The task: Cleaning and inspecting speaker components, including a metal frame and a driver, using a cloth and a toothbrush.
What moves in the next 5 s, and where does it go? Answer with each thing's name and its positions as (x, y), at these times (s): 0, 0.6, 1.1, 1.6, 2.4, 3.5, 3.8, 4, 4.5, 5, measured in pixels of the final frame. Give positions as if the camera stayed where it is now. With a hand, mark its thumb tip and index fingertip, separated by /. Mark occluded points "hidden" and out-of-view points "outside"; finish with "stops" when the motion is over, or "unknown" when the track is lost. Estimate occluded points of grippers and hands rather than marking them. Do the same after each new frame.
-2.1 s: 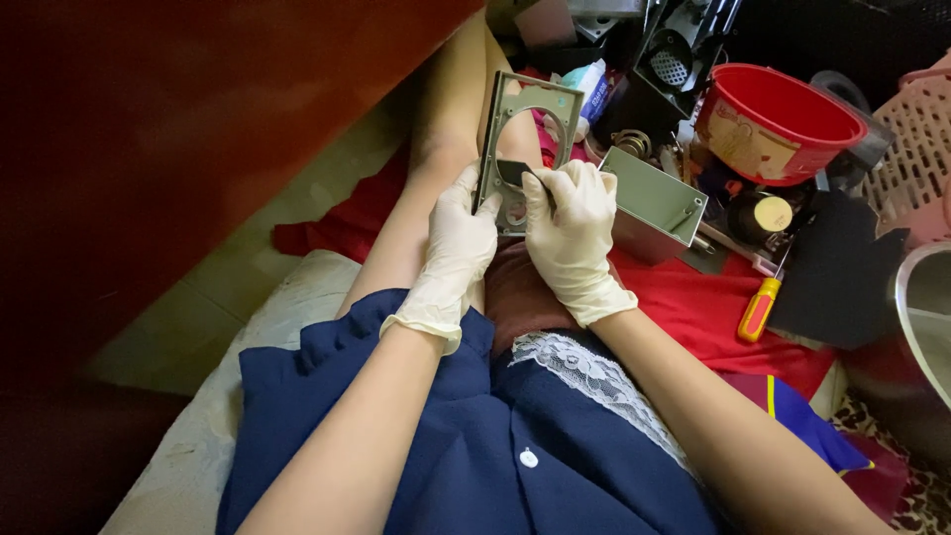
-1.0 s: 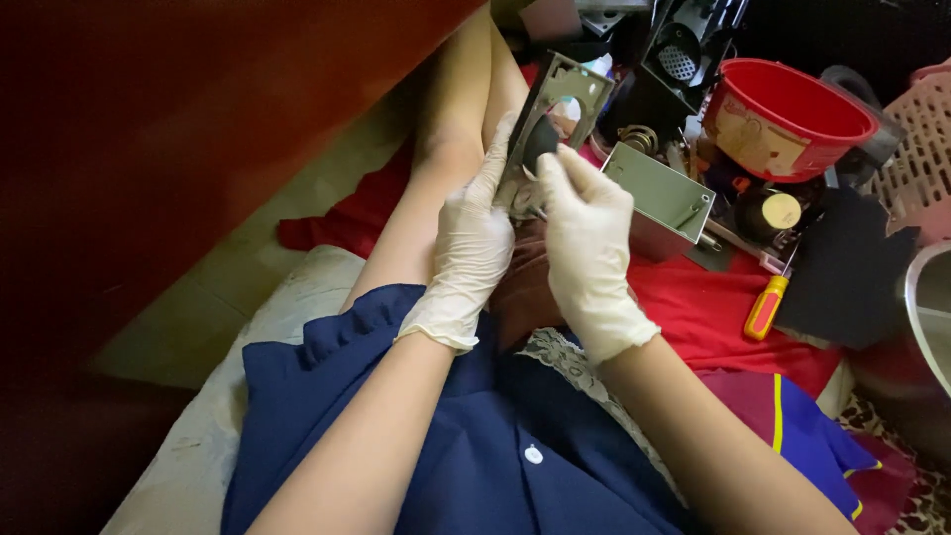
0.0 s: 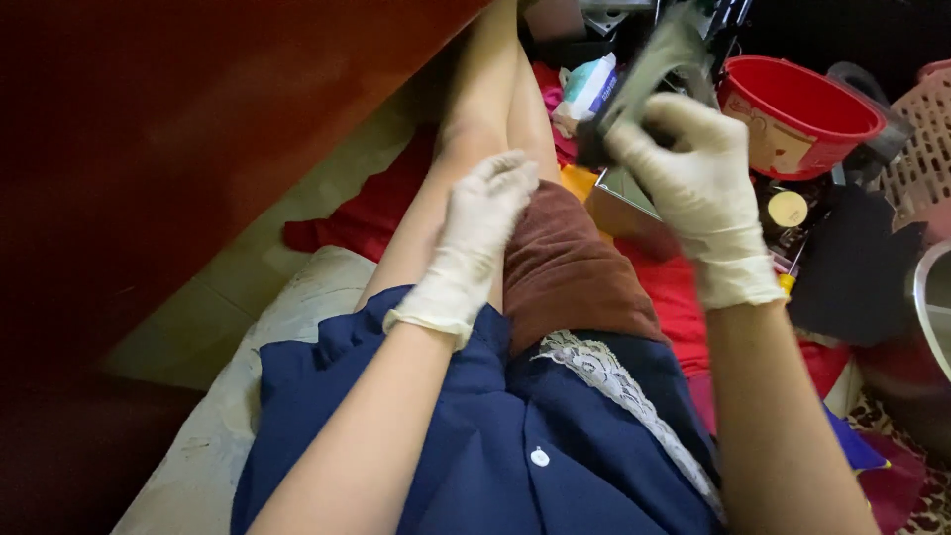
gray rectangular speaker frame: (648, 86) (570, 183) (520, 143) (545, 164) (548, 163) (554, 169) stops
small black sandpaper piece: (593, 144) (566, 153) (545, 159) (533, 178) (529, 187) (534, 198) (541, 192) (542, 190) (534, 202) (541, 195)
left hand: (531, 176)/(527, 157) (494, 141)/(499, 156) (497, 139)/(492, 130) (515, 158)/(518, 156) (525, 158)/(526, 156) (533, 179)/(535, 178) stops
right hand: (616, 134)/(621, 130) (512, 259)/(498, 223) (554, 176)/(539, 141) (549, 180)/(542, 160) (546, 187)/(537, 174) (543, 199)/(532, 185) (560, 191)/(546, 174) (560, 188)/(547, 172) (545, 198)/(533, 186) (545, 205)/(541, 184)

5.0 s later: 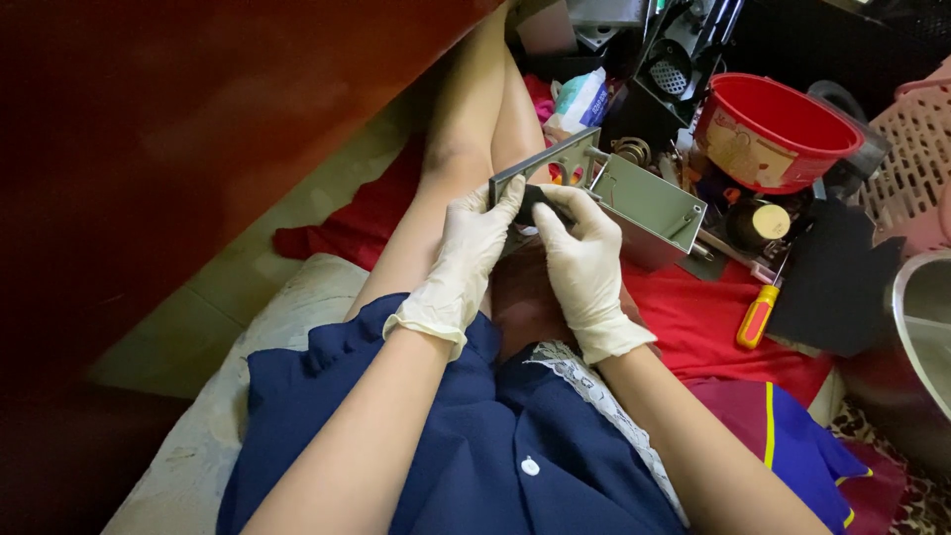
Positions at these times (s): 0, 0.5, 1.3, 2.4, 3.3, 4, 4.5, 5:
small black sandpaper piece: (532, 204) (546, 197) (552, 211) (585, 192) (567, 195) (553, 182) (538, 197) (532, 205)
left hand: (528, 181)/(529, 187) (535, 175)/(536, 182) (527, 177)/(534, 184) (531, 175)/(519, 149) (537, 178)/(535, 160) (537, 176)/(534, 162) stops
right hand: (536, 213)/(532, 193) (545, 196)/(537, 185) (569, 214)/(569, 212) (594, 197)/(593, 201) (579, 201)/(587, 202) (567, 170)/(563, 178) (549, 190)/(540, 196) (550, 196)/(540, 195)

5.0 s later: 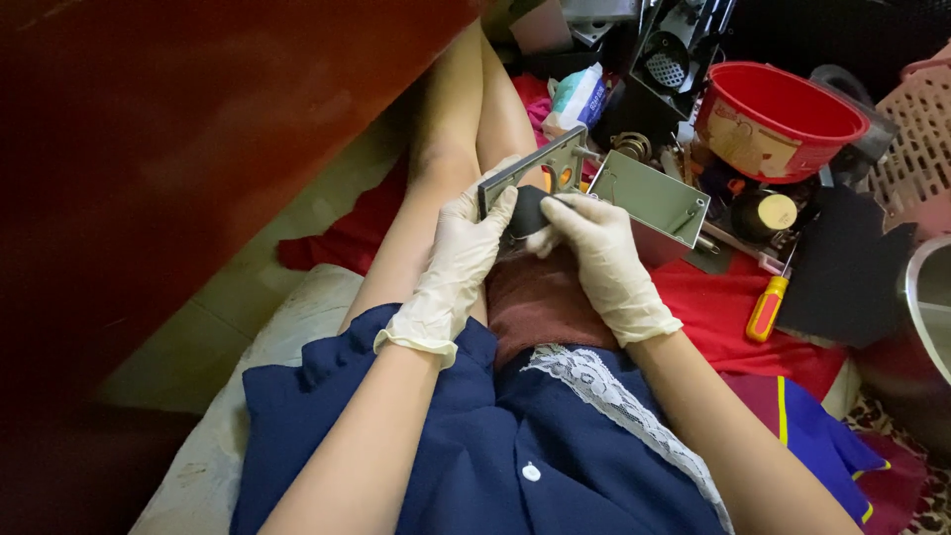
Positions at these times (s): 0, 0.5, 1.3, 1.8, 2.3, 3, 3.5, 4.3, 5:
gray rectangular speaker frame: (536, 175) (526, 182) (501, 155) (507, 185) (495, 194) (455, 201) (457, 200) (488, 205) (448, 197)
small black sandpaper piece: (529, 211) (568, 185) (633, 253) hidden hidden hidden hidden hidden hidden
brown cloth: (544, 300) (544, 300) (544, 300) (570, 290) (502, 243) (497, 251) (495, 259) (513, 257) (488, 241)
left hand: (526, 181)/(522, 168) (520, 178)/(515, 166) (451, 172)/(474, 160) (444, 175)/(474, 173) (462, 181)/(489, 188) (420, 222)/(444, 225) (437, 194)/(469, 201) (439, 183)/(466, 195) (436, 193)/(466, 196)
right hand: (546, 201)/(537, 200) (593, 186)/(581, 187) (664, 246)/(653, 249) (622, 274)/(617, 291) (473, 193)/(462, 157) (465, 213)/(458, 164) (460, 200)/(488, 153) (511, 208)/(542, 189) (438, 190)/(450, 149)

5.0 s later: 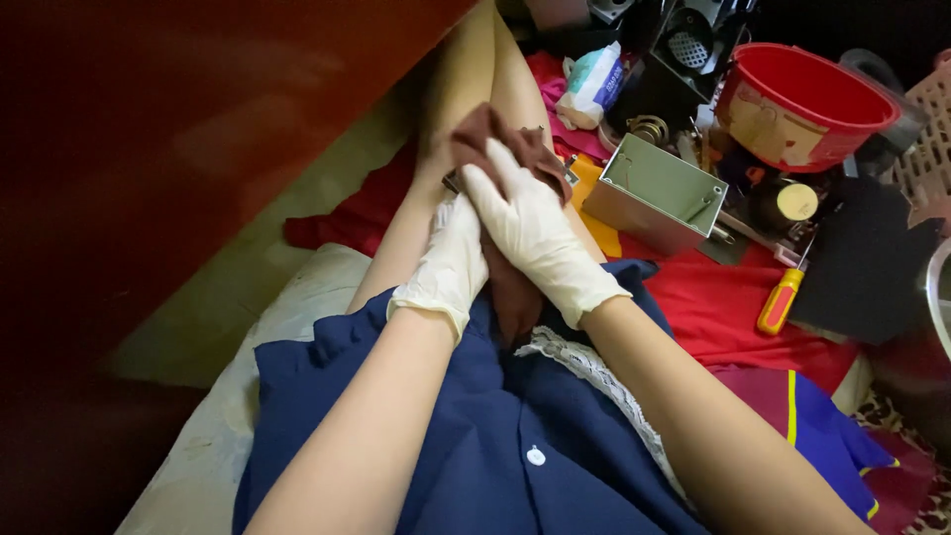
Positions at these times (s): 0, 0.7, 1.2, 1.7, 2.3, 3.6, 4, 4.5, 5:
gray rectangular speaker frame: (464, 181) (491, 185) (498, 189) (508, 183) (541, 125) (549, 243) (548, 250) (562, 236) (541, 227)
brown cloth: (508, 223) (534, 230) (530, 230) (541, 256) (596, 227) (562, 296) (557, 301) (556, 296) (588, 275)
left hand: (452, 177)/(482, 181) (458, 170)/(489, 174) (473, 172)/(487, 185) (482, 165)/(477, 184) (529, 184)/(541, 142) (548, 295)/(585, 266) (551, 293)/(583, 269) (522, 206)/(520, 202) (501, 224)/(508, 211)
right hand: (455, 172)/(468, 130) (516, 170)/(513, 135) (513, 165)/(513, 128) (525, 207)/(517, 192) (638, 211)/(631, 192) (571, 212)/(576, 193) (563, 239)/(569, 214) (579, 220)/(594, 207) (589, 197)/(591, 165)

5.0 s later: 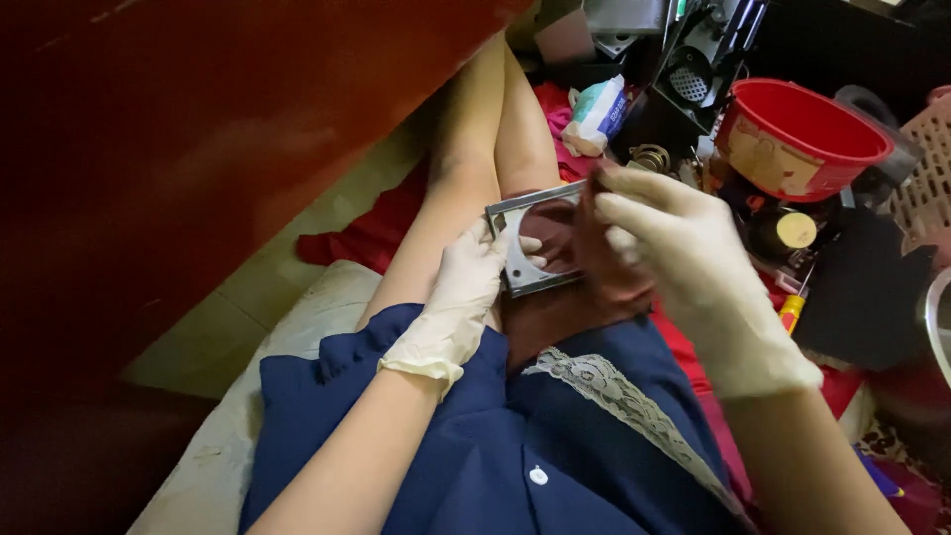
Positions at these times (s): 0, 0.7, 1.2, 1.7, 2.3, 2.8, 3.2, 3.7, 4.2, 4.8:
gray rectangular speaker frame: (547, 238) (526, 248) (523, 250) (520, 265) (518, 265) (520, 264) (522, 262) (525, 259) (542, 240) (559, 246)
brown cloth: (591, 282) (580, 269) (560, 298) (555, 310) (543, 313) (543, 315) (549, 313) (548, 313) (551, 315) (579, 303)
left hand: (508, 234)/(515, 221) (514, 231)/(516, 224) (497, 230)/(504, 221) (504, 243)/(501, 232) (505, 242)/(504, 233) (508, 240)/(506, 221) (484, 215)/(495, 233) (497, 210)/(503, 230) (502, 213)/(504, 233) (514, 223)/(517, 229)
right hand: (592, 208)/(595, 179) (606, 261)/(615, 251) (546, 261)/(545, 245) (500, 235)/(500, 224) (499, 230)/(505, 219) (503, 225)/(506, 217) (500, 241)/(503, 229) (511, 231)/(518, 214) (509, 268)/(511, 256) (666, 213)/(672, 209)

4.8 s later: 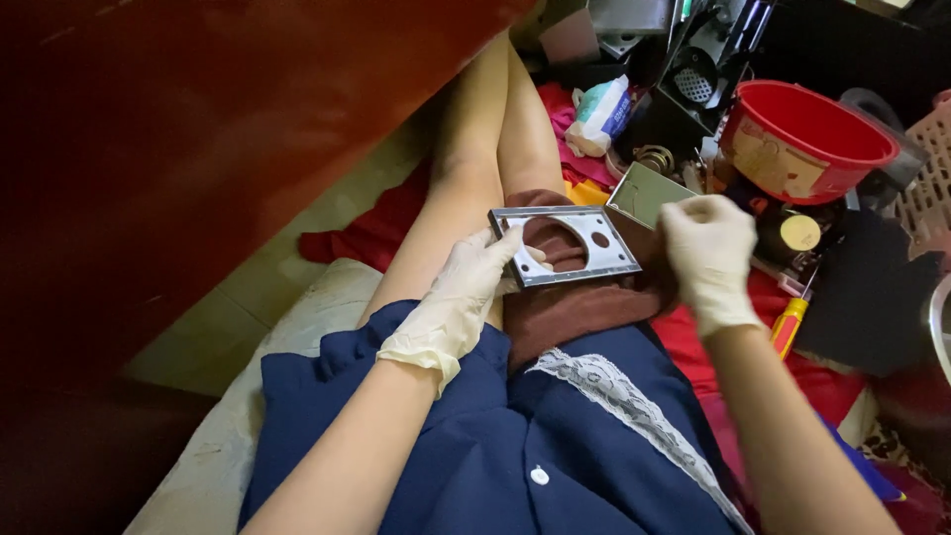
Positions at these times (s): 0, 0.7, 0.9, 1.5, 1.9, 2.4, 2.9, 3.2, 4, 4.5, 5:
gray rectangular speaker frame: (563, 245) (576, 210) (605, 265) (586, 244) (573, 244) (543, 254) (553, 242) (589, 243) stops
left hand: (518, 222)/(520, 228) (554, 252)/(564, 221) (551, 278)/(589, 267) (525, 244)/(516, 193) (503, 229)/(499, 187) (490, 227)/(479, 198) (524, 190)/(510, 167) (574, 229)/(564, 181) (594, 283)/(561, 182) stops
right hand: (669, 214)/(675, 210) (737, 297)/(753, 327) (718, 283)/(724, 300) (651, 257)/(648, 241) (641, 262)/(642, 252) (590, 296)/(610, 265) (615, 279)/(626, 256) (717, 205)/(696, 232) (765, 178)/(741, 206) (776, 214)/(771, 229) (782, 219)/(821, 255)

